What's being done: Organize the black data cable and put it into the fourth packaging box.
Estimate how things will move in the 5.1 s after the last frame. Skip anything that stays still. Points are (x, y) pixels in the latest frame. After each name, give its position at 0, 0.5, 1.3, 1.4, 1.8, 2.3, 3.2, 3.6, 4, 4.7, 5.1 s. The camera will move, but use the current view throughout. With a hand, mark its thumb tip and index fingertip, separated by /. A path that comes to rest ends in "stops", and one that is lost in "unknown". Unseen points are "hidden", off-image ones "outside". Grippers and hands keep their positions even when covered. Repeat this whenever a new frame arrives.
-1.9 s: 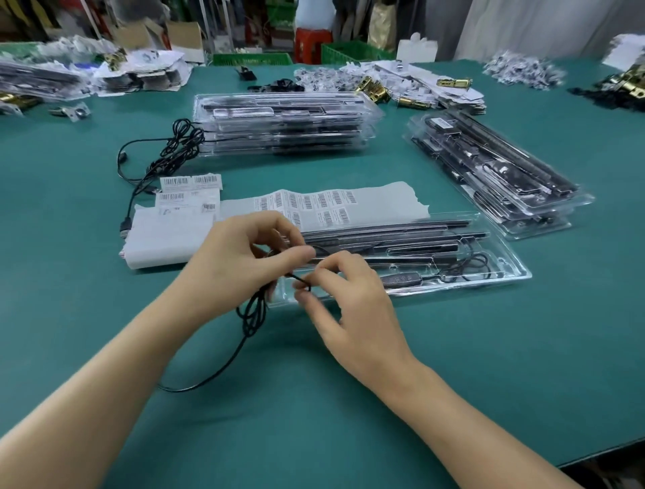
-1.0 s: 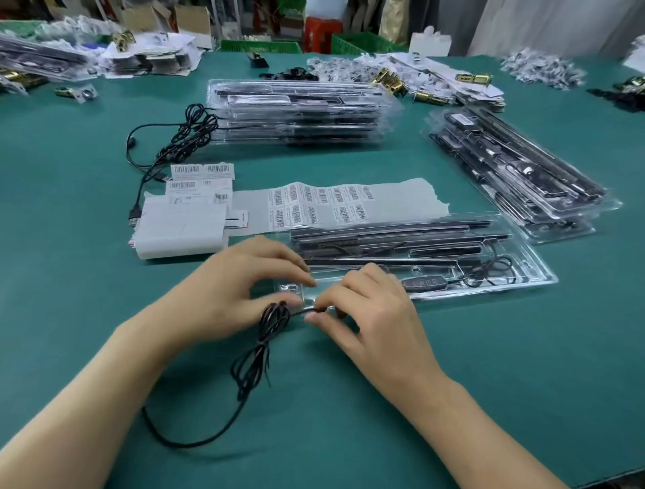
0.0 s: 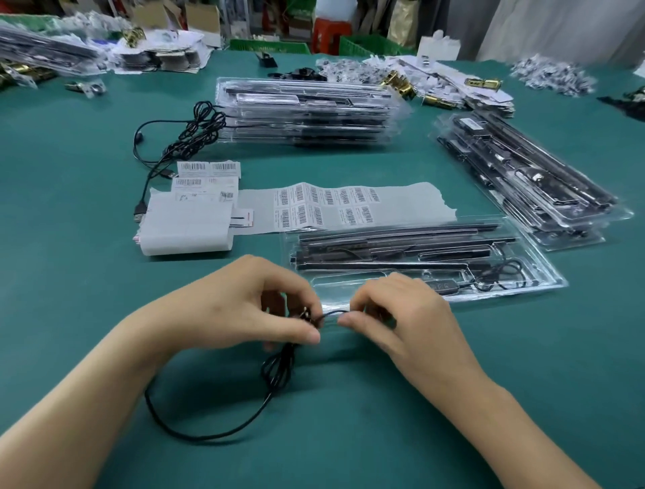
black data cable: (280, 363) (330, 307) (345, 288) (346, 286) (346, 286) (340, 294) (340, 316) (337, 304) (345, 297) (344, 304) (335, 305)
left hand: (321, 334)/(320, 319) (332, 272)/(327, 274) (355, 396)/(329, 363) (356, 413)/(335, 369) (367, 385)/(348, 346) (330, 324)/(326, 320) (334, 317)/(333, 308) (303, 308)/(297, 304) (326, 309)/(317, 311) (336, 298)/(324, 291) (340, 321)/(347, 281)
right hand: (339, 313)/(360, 319) (334, 305)/(339, 300) (339, 296)/(346, 315) (341, 297)/(346, 315) (341, 298)/(346, 312) (332, 304)/(340, 310) (326, 326)/(341, 320) (337, 309)/(345, 319) (339, 304)/(358, 319) (332, 321)/(343, 319) (341, 313)/(342, 317)

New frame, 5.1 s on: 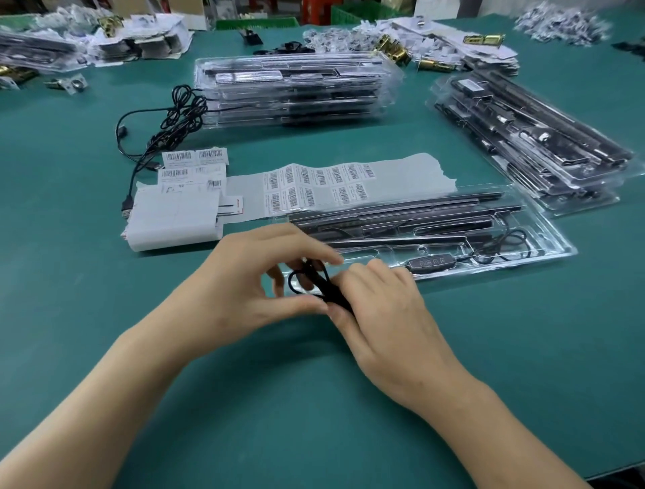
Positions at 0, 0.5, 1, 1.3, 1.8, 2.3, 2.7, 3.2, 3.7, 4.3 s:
black data cable: (326, 288) (314, 309) (319, 331) (322, 330) (323, 326) (325, 324) (323, 323) (324, 328) (320, 334) (325, 326)
left hand: (332, 305)/(336, 263) (309, 318)/(300, 309) (314, 337)/(297, 339) (313, 338)/(299, 333) (319, 319)/(311, 301) (286, 382)/(292, 353) (312, 321)/(308, 325) (327, 338)/(332, 333) (327, 304)/(321, 274) (318, 279)/(308, 284)
right hand: (333, 297)/(337, 300) (327, 331)/(337, 308) (333, 322)/(332, 320) (337, 322)/(350, 309) (338, 318)/(348, 314) (349, 355)/(359, 376) (328, 310)/(314, 346) (329, 309)/(335, 333) (327, 309)/(327, 319) (336, 301)/(332, 309)

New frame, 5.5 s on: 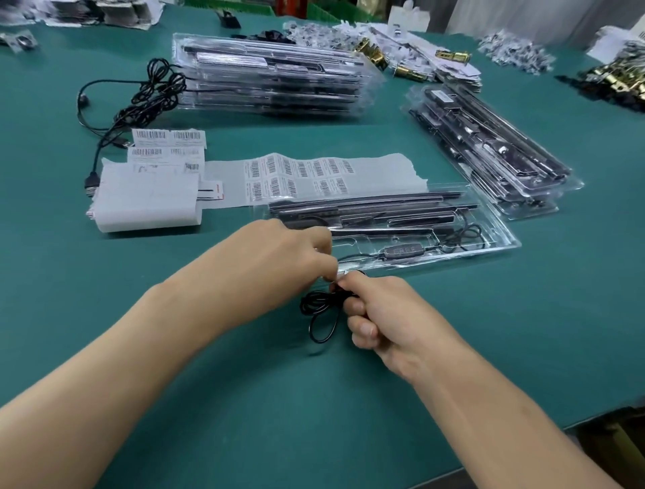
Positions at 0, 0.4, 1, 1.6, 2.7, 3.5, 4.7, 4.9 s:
clear plastic packaging box with black rods: (381, 229) (380, 229) (373, 228) (363, 220) (354, 220) (357, 217) (352, 216) (350, 212)
left hand: (299, 268)/(321, 275) (263, 306)/(311, 288) (274, 303)/(302, 305) (282, 291)/(300, 279) (303, 276)/(316, 262) (274, 277)/(306, 280) (224, 308)/(263, 276) (259, 288)/(289, 248)
right hand: (335, 282)/(339, 286) (335, 281)/(333, 287) (334, 283)/(336, 287) (331, 282)/(336, 288) (327, 278)/(328, 284) (324, 276)/(330, 284) (327, 277)/(327, 281) (325, 273)/(325, 281)

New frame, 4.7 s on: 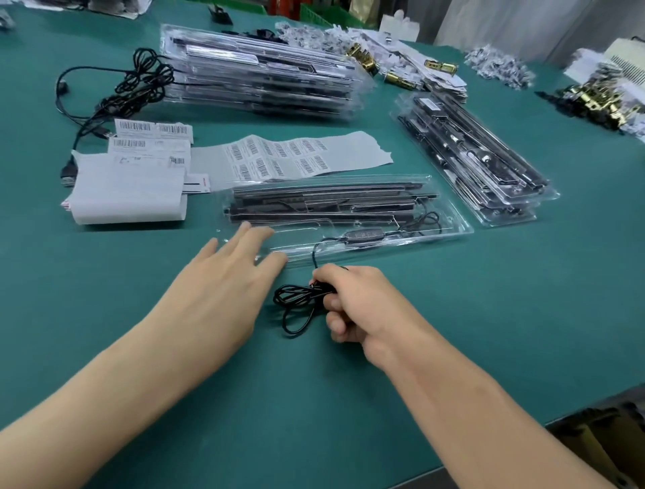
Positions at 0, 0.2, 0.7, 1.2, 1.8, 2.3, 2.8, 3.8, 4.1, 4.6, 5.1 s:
black data cable: (304, 298) (303, 297) (310, 294) (320, 290) (325, 288) (326, 292) (326, 295) (331, 292) (331, 290) stops
clear plastic packaging box with black rods: (341, 217) (338, 213) (327, 207) stops
left hand: (207, 306)/(249, 274) (244, 286)/(276, 246) (244, 293)/(277, 263) (235, 318)/(290, 266) (285, 311)/(311, 271) (298, 300)/(312, 284) (326, 268)/(320, 249) (321, 265)/(310, 275) stops
right hand: (314, 277)/(314, 281) (312, 273)/(312, 280) (317, 267)/(315, 280) (319, 261)/(315, 272) (327, 264)/(329, 275) (329, 274)/(327, 288) (334, 274)/(332, 294) (340, 268)/(352, 268) (337, 269)/(349, 269) (338, 260)/(352, 267) (339, 256)/(353, 262)

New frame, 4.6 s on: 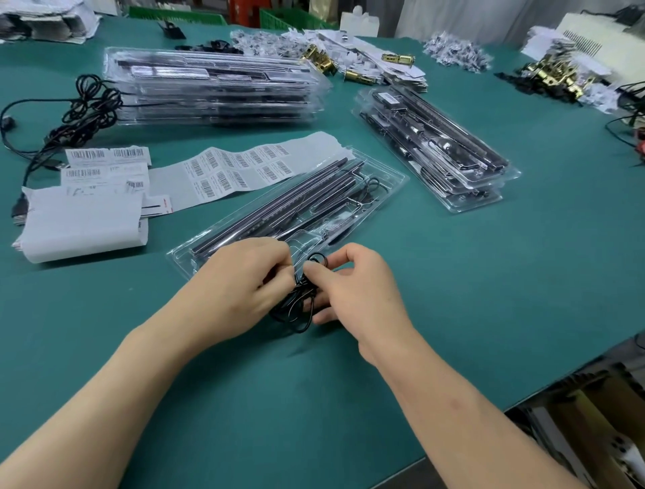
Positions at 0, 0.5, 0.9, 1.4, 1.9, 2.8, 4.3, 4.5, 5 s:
black data cable: (300, 296) (305, 294) (312, 292) (308, 291) (305, 287) (304, 282) (301, 281) (303, 279) (304, 273)
left hand: (286, 270)/(275, 283) (287, 270)/(277, 284) (291, 273)/(279, 286) (289, 271)/(277, 284) (287, 264)/(277, 282) (289, 268)/(280, 284) (289, 276)/(277, 291) (289, 275)/(277, 290) (290, 283)/(278, 297)
right hand: (304, 266)/(319, 271) (306, 262)/(321, 266) (312, 272)/(316, 261) (309, 273)/(324, 314) (304, 276)/(321, 292) (305, 282)/(314, 302) (298, 305)/(310, 285) (298, 294)/(309, 285) (278, 298)/(308, 259)

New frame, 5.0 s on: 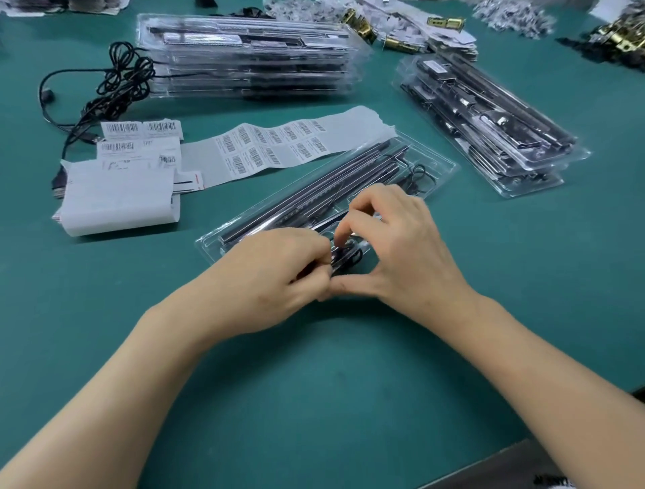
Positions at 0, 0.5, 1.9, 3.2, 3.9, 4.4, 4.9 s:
black data cable: (341, 258) (336, 256) (330, 253) (340, 255) (341, 251) (341, 245) hidden
clear plastic packaging box with black rods: (328, 202) (330, 201) (353, 207) (360, 217) (358, 214) (352, 210) (349, 212)
left hand: (326, 268)/(313, 282) (326, 272)/(308, 282) (301, 281)/(313, 261) (330, 271)/(318, 271) (333, 254)/(321, 262) (335, 248)/(320, 257) (335, 246)/(318, 258)
right hand: (313, 283)/(345, 243) (337, 266)/(346, 251) (362, 246)/(360, 233) (359, 267)/(369, 254) (352, 308)/(362, 271) (345, 309)/(361, 263) (349, 302)/(330, 256)

